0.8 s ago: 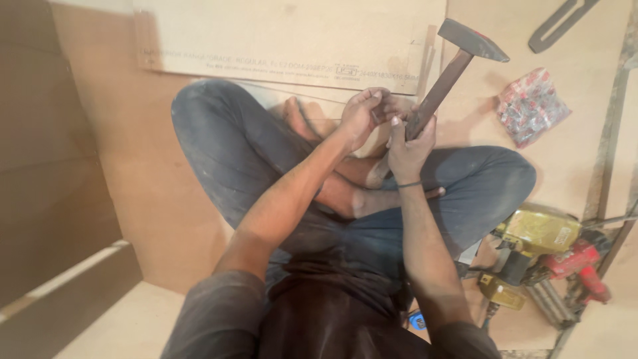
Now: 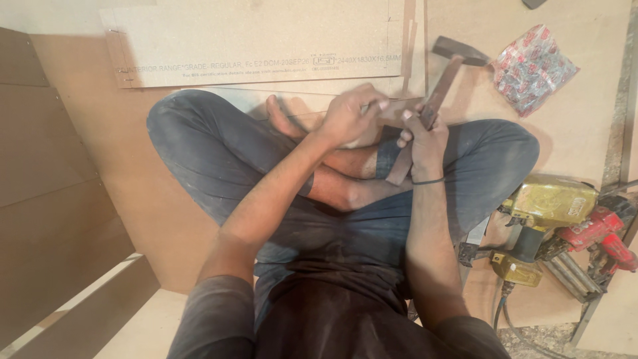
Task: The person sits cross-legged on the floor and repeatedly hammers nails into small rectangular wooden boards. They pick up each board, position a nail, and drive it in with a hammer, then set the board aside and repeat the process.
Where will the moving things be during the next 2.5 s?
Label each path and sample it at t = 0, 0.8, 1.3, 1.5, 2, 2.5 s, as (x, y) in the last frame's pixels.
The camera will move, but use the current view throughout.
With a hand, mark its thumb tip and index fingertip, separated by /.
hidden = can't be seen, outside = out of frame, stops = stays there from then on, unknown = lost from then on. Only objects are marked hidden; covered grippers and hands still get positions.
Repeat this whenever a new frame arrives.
left hand: (382, 104)/(385, 103) (379, 67)/(382, 62) (377, 69)/(383, 63) stops

